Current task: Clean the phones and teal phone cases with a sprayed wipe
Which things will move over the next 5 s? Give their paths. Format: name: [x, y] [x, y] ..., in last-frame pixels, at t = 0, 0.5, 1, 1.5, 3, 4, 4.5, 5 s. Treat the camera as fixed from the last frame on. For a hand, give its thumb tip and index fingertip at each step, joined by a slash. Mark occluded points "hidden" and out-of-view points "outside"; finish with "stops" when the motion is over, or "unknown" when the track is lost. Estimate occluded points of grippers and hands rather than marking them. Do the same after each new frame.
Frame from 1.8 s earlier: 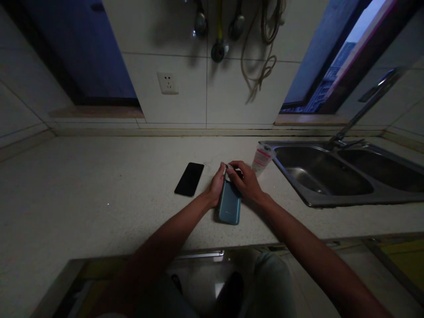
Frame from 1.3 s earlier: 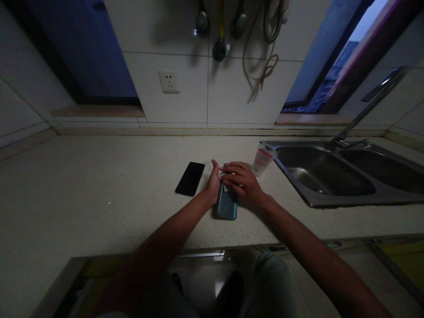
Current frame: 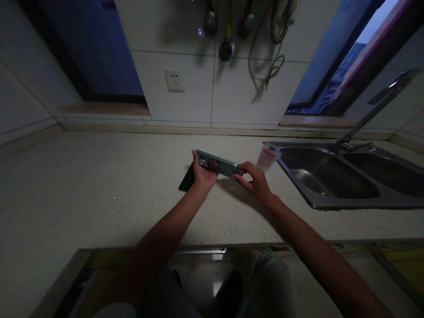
teal cartoon phone case: [218, 164] [219, 166] [217, 173] [232, 187] [221, 177] [213, 173] [228, 180] [243, 190]
white cleaning wipe: [240, 171] [235, 182] [233, 169] [227, 163] [229, 165] [220, 183] [223, 176] [232, 167]
left hand: [194, 150]/[205, 153] [202, 149]/[210, 150] [198, 149]/[219, 153] [220, 158]/[239, 161] [206, 154]/[227, 153] [193, 153]/[210, 157] [212, 156]/[224, 163] [224, 158]/[242, 163]
right hand: [232, 176]/[234, 173] [231, 179]/[230, 180] [234, 169]/[234, 164] [226, 183]/[224, 163] [227, 180]/[226, 160] [222, 197]/[215, 194] [225, 181]/[221, 176] [232, 168]/[231, 165]

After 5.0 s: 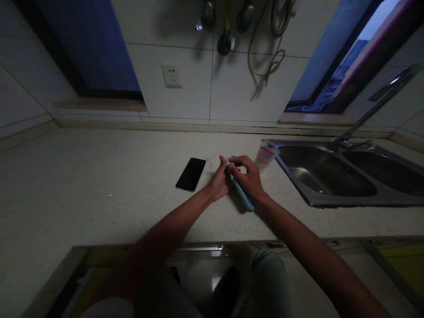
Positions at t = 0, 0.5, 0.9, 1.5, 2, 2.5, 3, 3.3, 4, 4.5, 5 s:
teal cartoon phone case: [240, 187] [237, 186] [229, 182] [223, 179] [220, 175] [215, 173] [216, 175] [221, 178] [213, 171] [210, 169] [209, 167]
white cleaning wipe: [229, 164] [234, 163] [235, 162] [231, 166] [228, 167] [223, 179] [213, 192] [216, 180] [222, 175] [222, 186] [229, 172]
left hand: [221, 156]/[240, 161] [222, 156]/[240, 159] [217, 155]/[233, 156] [209, 152]/[228, 152] [204, 150]/[222, 150] [199, 151]/[215, 150] [201, 152]/[217, 151] [207, 153]/[224, 154] [195, 151]/[211, 148] [190, 151]/[206, 148] [188, 152]/[203, 148]
right hand: [229, 165]/[228, 162] [234, 161]/[232, 162] [233, 163]/[231, 161] [230, 167]/[228, 164] [228, 171]/[226, 169] [223, 186]/[221, 187] [218, 200]/[211, 193] [218, 188]/[213, 178] [223, 184]/[219, 175] [223, 190]/[217, 183] [229, 177]/[226, 173]

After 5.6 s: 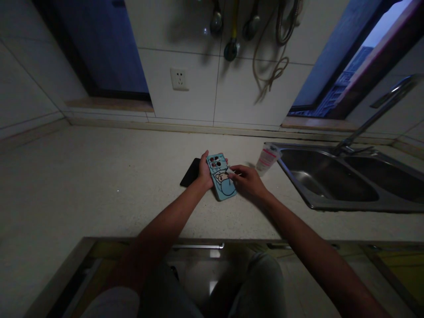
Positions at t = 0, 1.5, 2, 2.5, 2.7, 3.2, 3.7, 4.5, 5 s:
teal cartoon phone case: [221, 176] [233, 183] [233, 182] [239, 177] [242, 183] [246, 189] [251, 190] stops
white smartphone with black screen: [191, 173] [191, 173] [191, 173] [191, 173] [191, 173] [191, 173] [200, 169] [214, 174] [224, 177]
white cleaning wipe: [231, 172] [225, 170] [225, 176] [243, 167] [243, 164] [234, 168] [234, 169] [236, 168] [237, 160]
left hand: [209, 152]/[224, 153] [209, 152]/[228, 159] [211, 149]/[224, 155] [223, 165]/[223, 158] [227, 168]/[227, 161] [234, 172]/[233, 171] [210, 167]/[202, 159] unknown
right hand: [228, 175]/[227, 170] [228, 180]/[221, 176] [226, 184]/[221, 174] [241, 167]/[238, 165] [244, 164]/[241, 163] [235, 169]/[233, 169] [233, 170]/[231, 171] [235, 168]/[233, 170] [242, 161]/[238, 156]

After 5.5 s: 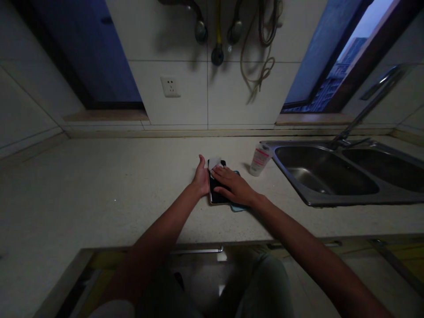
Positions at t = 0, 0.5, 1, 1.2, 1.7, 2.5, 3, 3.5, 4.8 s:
white smartphone with black screen: [218, 182] [212, 174] [217, 180] [216, 178] [218, 180] [207, 171] [214, 177] [216, 182] [207, 170]
white cleaning wipe: [215, 163] [211, 180] [222, 159] [212, 167] [215, 163] [209, 180] [223, 161] [226, 160] [221, 172]
left hand: [202, 156]/[227, 162] [196, 151]/[218, 157] [203, 153]/[225, 161] [201, 153]/[225, 160] [202, 154]/[227, 159] [189, 150]/[211, 150] [201, 152]/[222, 157] [205, 153]/[229, 161] [189, 153]/[210, 151]
right hand: [215, 191]/[208, 174] [219, 192]/[212, 192] [217, 183]/[214, 164] [211, 194]/[205, 179] [212, 188]/[208, 173] [214, 199]/[210, 198] [218, 181]/[216, 173] [218, 181]/[216, 167] [222, 185]/[218, 182]

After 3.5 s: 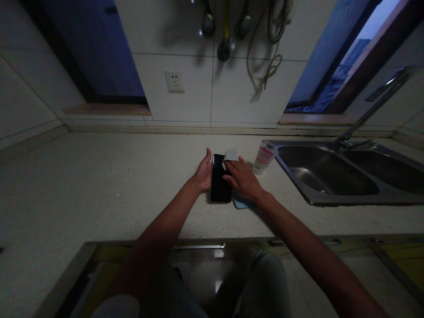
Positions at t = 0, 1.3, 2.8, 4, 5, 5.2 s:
white smartphone with black screen: [221, 178] [211, 167] [219, 176] [217, 173] [223, 171] [229, 167]
white cleaning wipe: [231, 157] [225, 169] [215, 165] [228, 162] [236, 166] [242, 161]
left hand: [209, 150]/[233, 158] [193, 149]/[214, 148] [203, 150]/[228, 156] [202, 150]/[222, 156] [209, 147]/[219, 154] [229, 156]/[216, 152]
right hand: [222, 178]/[220, 164] [226, 181]/[222, 179] [218, 187]/[211, 184] [225, 169]/[223, 159] [227, 167]/[226, 163] [234, 161]/[234, 158]

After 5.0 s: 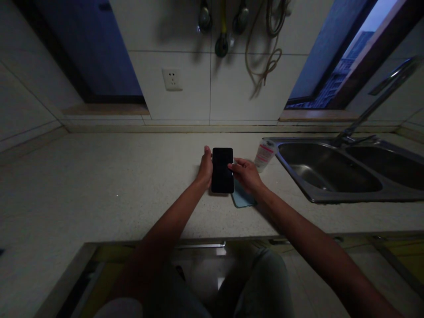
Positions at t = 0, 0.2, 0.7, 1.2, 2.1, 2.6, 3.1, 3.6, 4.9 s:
white cleaning wipe: [236, 164] [241, 159] [226, 153] [236, 147] [221, 166] [228, 152] [220, 165] [211, 186] [226, 159]
left hand: [208, 146]/[218, 152] [228, 155]/[215, 151] [230, 154]/[230, 159] [211, 149]/[234, 158] [206, 150]/[230, 154] [213, 152]/[234, 156] [209, 150]/[231, 155] stops
right hand: [227, 166]/[225, 161] [233, 160]/[234, 156] [229, 163]/[220, 163] [231, 163]/[227, 156] [225, 176]/[223, 179] [230, 167]/[228, 154] [225, 176]/[220, 174] [217, 192]/[220, 195] [229, 171]/[223, 168]

